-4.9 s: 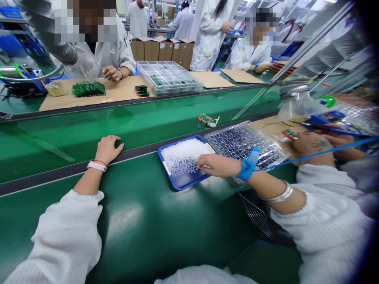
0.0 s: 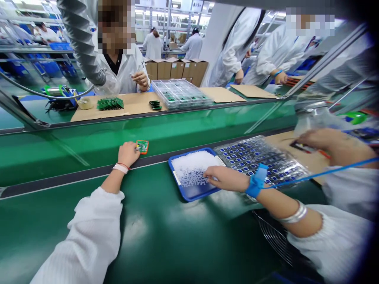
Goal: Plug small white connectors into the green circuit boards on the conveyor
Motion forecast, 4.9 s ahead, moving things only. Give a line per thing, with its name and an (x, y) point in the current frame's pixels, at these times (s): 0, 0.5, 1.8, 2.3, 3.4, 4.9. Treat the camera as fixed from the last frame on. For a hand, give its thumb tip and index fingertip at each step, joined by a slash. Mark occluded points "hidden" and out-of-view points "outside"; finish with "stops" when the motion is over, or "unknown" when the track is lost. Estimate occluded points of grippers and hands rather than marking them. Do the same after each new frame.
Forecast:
green circuit board in orange case: (142, 147) (122, 148) (134, 160) (153, 204) (149, 209) (150, 202)
left hand: (137, 150)/(137, 150) (132, 152)/(123, 146) (135, 163)/(127, 150) (152, 207)/(152, 186) (151, 195)/(153, 198) (152, 195)/(152, 195)
right hand: (208, 179)/(204, 179) (221, 185)/(219, 185) (209, 180)/(208, 183) (209, 178)/(208, 182) (157, 195)/(156, 199) (207, 183)/(207, 187)

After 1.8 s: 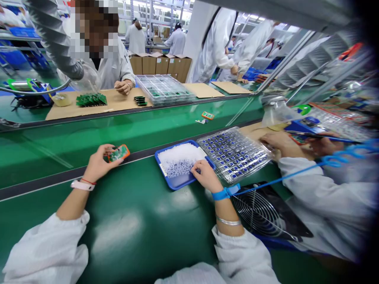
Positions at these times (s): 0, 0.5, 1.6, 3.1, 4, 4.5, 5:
green circuit board in orange case: (118, 154) (140, 192) (138, 198) (138, 193) (124, 204) (125, 217) (129, 204)
left hand: (121, 160)/(113, 147) (141, 200)/(140, 180) (140, 188)/(141, 191) (140, 188)/(141, 188) (140, 188)/(142, 190) (141, 188)/(142, 191) (142, 191)/(140, 185)
right hand: (193, 169)/(192, 172) (193, 167)/(192, 171) (145, 188)/(144, 191) (191, 172)/(192, 176) (160, 179)/(160, 183) (145, 187)/(145, 190) (145, 185)/(146, 189)

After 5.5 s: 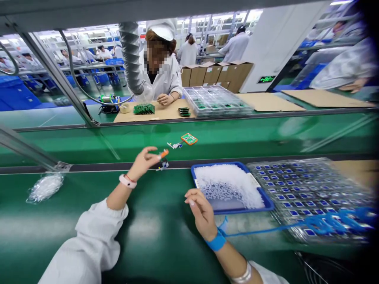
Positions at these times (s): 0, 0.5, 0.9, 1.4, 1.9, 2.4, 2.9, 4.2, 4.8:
green circuit board in orange case: (162, 155) (143, 140) (141, 143) stops
green circuit board in orange case: (189, 139) (189, 139) (179, 138) (186, 159) (182, 192) (179, 198) (171, 205) (170, 202) (168, 201)
left hand: (162, 158)/(157, 150) (150, 143)/(146, 137) (182, 144)/(176, 134) (176, 166)/(186, 150) (167, 201)/(188, 193) (177, 207)/(176, 186) (177, 193)/(179, 194) (177, 197)/(175, 193) (176, 196)/(176, 191)
right hand: (191, 199)/(186, 204) (182, 199)/(181, 205) (180, 200)/(181, 208) (227, 186)/(226, 189) (236, 197)/(236, 202) (234, 196)/(234, 202) (184, 194)/(183, 199) (225, 193)/(225, 197) (232, 198)/(234, 203)

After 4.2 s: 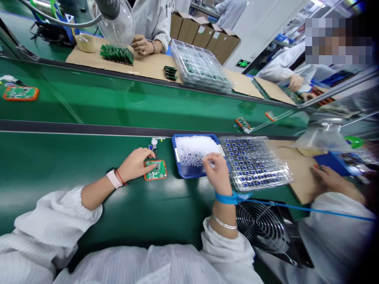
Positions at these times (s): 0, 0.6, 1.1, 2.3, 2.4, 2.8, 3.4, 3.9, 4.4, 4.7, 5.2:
green circuit board in orange case: (155, 170) (153, 169) (148, 172) (222, 131) (193, 92) (140, 109) (132, 107) (117, 105) stops
left hand: (156, 165)/(154, 160) (155, 163)/(156, 159) (157, 162)/(159, 165) (150, 130)/(150, 125) (140, 107)/(136, 102) (127, 117)/(121, 104) (124, 114)/(122, 108) (124, 115)/(123, 110) (125, 116)/(124, 113) stops
right hand: (202, 159)/(200, 162) (203, 164)/(203, 167) (161, 162)/(159, 165) (214, 153)/(213, 154) (211, 156)/(210, 158) (207, 159)/(206, 162) (204, 162)/(202, 166) (216, 155)/(215, 157) (208, 157)/(207, 157) (207, 156)/(206, 158) (207, 161)/(205, 164)

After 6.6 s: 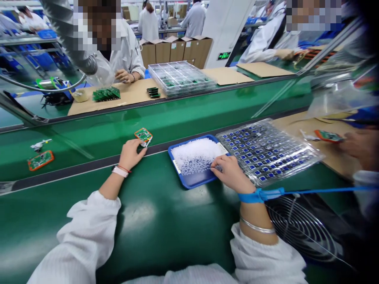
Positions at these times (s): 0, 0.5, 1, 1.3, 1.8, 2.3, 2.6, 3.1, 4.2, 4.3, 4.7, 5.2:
green circuit board in orange case: (143, 136) (131, 139) (116, 142) (111, 142) (149, 156) (158, 191) stops
left hand: (145, 148)/(144, 144) (140, 147)/(136, 147) (121, 142)/(107, 142) (119, 144)/(107, 140) (149, 164)/(143, 154) (159, 197)/(160, 188) (161, 183)/(163, 184) (159, 184)/(160, 188) (159, 187)/(161, 185) stops
right hand: (212, 166)/(212, 168) (208, 166)/(210, 167) (207, 167)/(210, 168) (210, 167)/(211, 169) (212, 166)/(211, 169) (199, 166)/(198, 170) (162, 184)/(162, 188) (163, 184)/(163, 187) (210, 168)/(212, 172) stops

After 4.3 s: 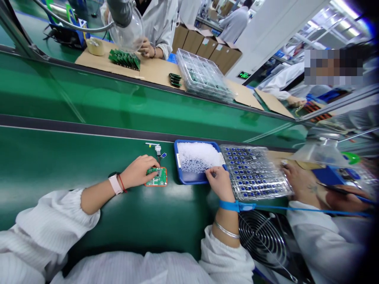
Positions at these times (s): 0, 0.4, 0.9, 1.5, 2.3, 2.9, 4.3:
green circuit board in orange case: (156, 176) (156, 175) (156, 176) (155, 179) (153, 178) (156, 161) (107, 113)
left hand: (157, 172)/(159, 170) (157, 171)/(159, 170) (157, 172)/(159, 170) (161, 171)/(161, 174) (156, 168)/(156, 172) (157, 165)/(156, 146) (134, 117)/(131, 106)
right hand: (207, 170)/(206, 174) (207, 170)/(206, 174) (206, 172)/(206, 175) (167, 173)/(165, 177) (162, 171)/(160, 174) (215, 170)/(216, 173) (208, 170)/(206, 170)

